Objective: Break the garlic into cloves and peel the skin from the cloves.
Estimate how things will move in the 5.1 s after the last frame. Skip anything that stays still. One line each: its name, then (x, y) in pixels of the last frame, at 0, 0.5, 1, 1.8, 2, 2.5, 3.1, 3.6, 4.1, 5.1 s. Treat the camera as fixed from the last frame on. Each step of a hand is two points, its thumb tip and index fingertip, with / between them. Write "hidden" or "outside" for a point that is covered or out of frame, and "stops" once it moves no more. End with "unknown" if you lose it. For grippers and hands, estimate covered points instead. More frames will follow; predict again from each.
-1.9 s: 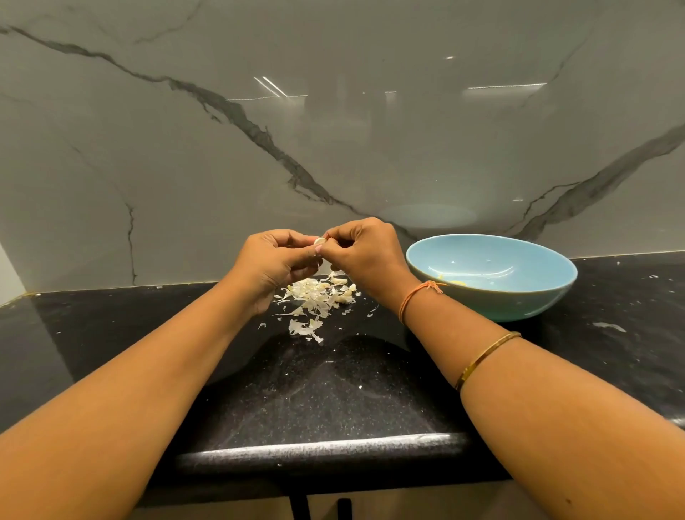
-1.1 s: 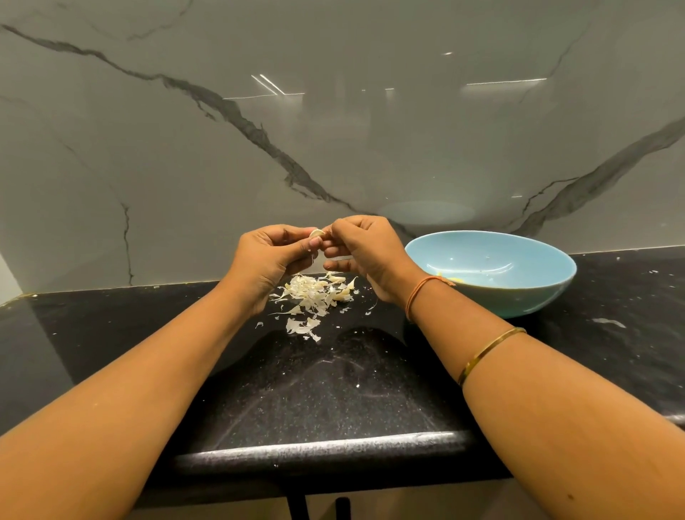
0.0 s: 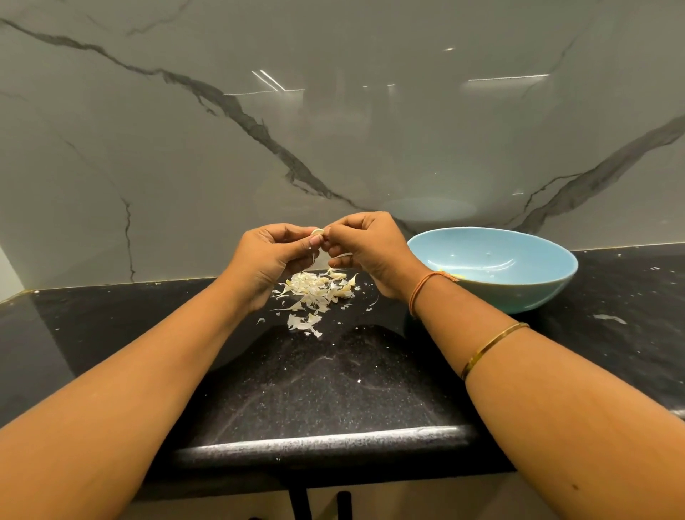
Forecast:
left hand: (321, 240)/(323, 233) (322, 242)/(323, 236) (318, 236)/(320, 230) (316, 232)/(324, 231) (309, 231)/(320, 229) (314, 242)/(316, 235) (311, 233)/(313, 229) (313, 233)/(319, 233) (308, 228)/(313, 227) (315, 233)/(316, 231)
right hand: (326, 235)/(319, 240) (325, 239)/(322, 244) (325, 230)/(320, 238) (327, 237)/(328, 244) (335, 233)/(331, 256) (323, 230)/(320, 226) (313, 239)/(315, 248) (318, 238)/(323, 250) (319, 248)/(325, 250) (328, 241)/(328, 242)

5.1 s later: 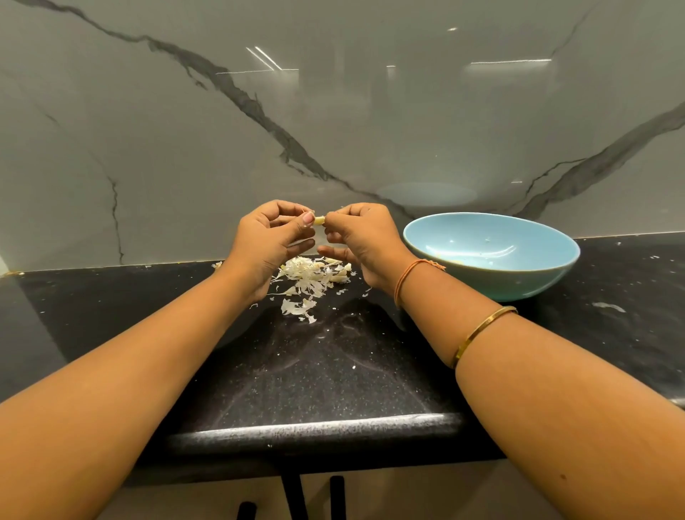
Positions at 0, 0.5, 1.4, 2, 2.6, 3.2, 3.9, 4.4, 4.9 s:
garlic clove: (319, 221) (301, 203) (309, 220) (314, 218) (308, 217) (315, 219) (309, 214) stops
left hand: (311, 216)/(311, 214) (292, 202)/(294, 196) (305, 214)/(308, 207) (304, 208)/(311, 203) (298, 211)/(304, 205) (306, 214)/(307, 209) (299, 211)/(302, 205) (304, 212)/(307, 207) (312, 204)/(316, 206)
right hand: (324, 225)/(324, 226) (324, 238)/(332, 240) (314, 217)/(316, 225) (320, 225)/(323, 233) (312, 218)/(313, 222) (318, 222)/(319, 225) (322, 225)/(323, 216) (314, 214)/(314, 214) (317, 208)/(313, 211)

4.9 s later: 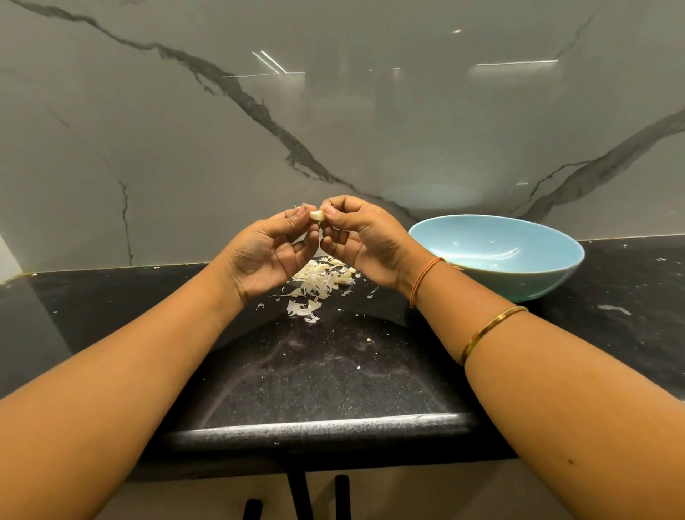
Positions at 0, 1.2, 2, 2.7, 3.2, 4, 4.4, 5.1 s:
left hand: (318, 206)/(321, 208) (299, 200)/(302, 205) (316, 218)/(318, 214) (316, 211)/(320, 222) (312, 219)/(314, 216) (312, 218)/(313, 218) (297, 200)/(306, 219) (307, 213)/(309, 205)
right hand: (322, 211)/(319, 213) (310, 206)/(322, 220) (315, 222)/(321, 215) (319, 220)/(315, 216) (315, 223)/(319, 216) (319, 224)/(317, 220) (318, 224)/(318, 222) (327, 240)/(316, 234)

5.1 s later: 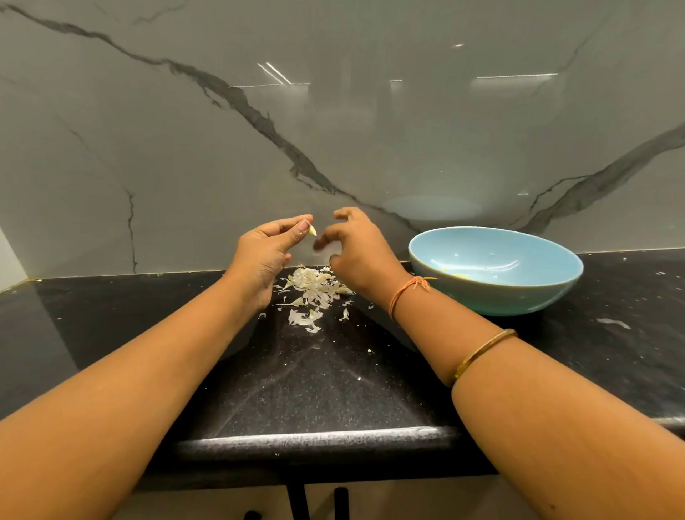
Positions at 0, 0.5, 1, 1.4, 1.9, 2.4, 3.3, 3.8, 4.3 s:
garlic clove: (311, 229) (317, 229) (313, 227) (308, 227) (339, 217) hidden hidden hidden hidden
left hand: (309, 223)/(312, 216) (315, 227)/(320, 219) (310, 224)/(315, 221) (304, 221)/(312, 214) (321, 225)/(320, 223) (310, 252)/(315, 233) (311, 253)/(320, 249) (318, 259)/(323, 232) (309, 242)/(317, 239)
right hand: (329, 250)/(318, 244) (317, 227)/(324, 236) (319, 229)/(323, 245) (324, 240)/(315, 227) (337, 210)/(336, 205) (431, 235)/(432, 234) (348, 274)/(331, 268) (321, 237)/(324, 229) (332, 224)/(321, 226)

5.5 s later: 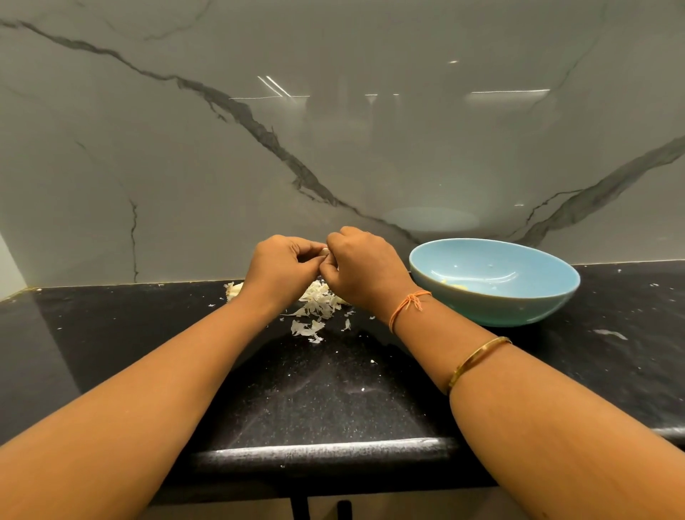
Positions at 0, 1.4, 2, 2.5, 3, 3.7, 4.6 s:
right hand: (324, 248)/(331, 249) (333, 250)/(334, 257) (326, 251)/(333, 262) (335, 242)/(339, 263) (332, 247)/(330, 254) (329, 246)/(338, 258) (331, 251)/(327, 258)

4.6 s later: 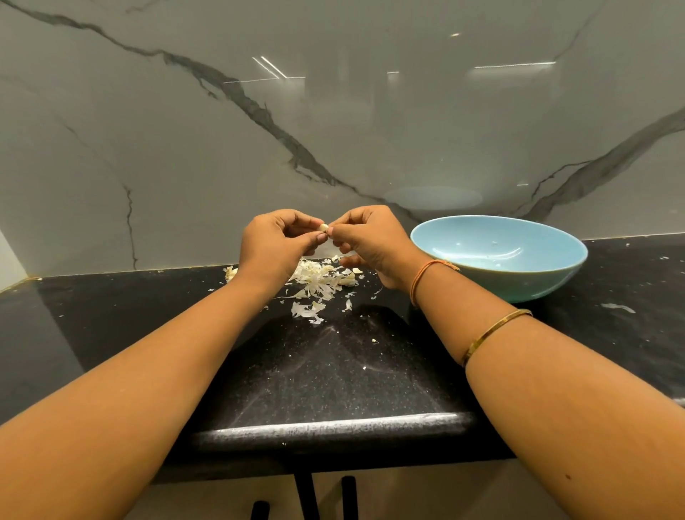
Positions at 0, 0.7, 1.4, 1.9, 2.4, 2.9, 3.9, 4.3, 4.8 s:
garlic clove: (324, 227) (323, 219) (322, 223) (325, 228) (328, 219) (320, 217) (328, 222) (306, 206) (317, 212)
left hand: (324, 235)/(324, 225) (323, 229)/(326, 222) (323, 228)/(326, 221) (325, 230)/(327, 221) (327, 223)/(321, 197) (320, 225)/(321, 212) (327, 233)/(327, 222) (309, 212)/(309, 204) (318, 220)/(322, 211)
right hand: (330, 231)/(326, 238) (335, 239)/(343, 241) (329, 216)/(327, 220) (325, 219)/(335, 223) (344, 219)/(343, 227) (327, 217)/(323, 221) (326, 223)/(335, 229) (337, 230)/(346, 237) (326, 210)/(325, 214)

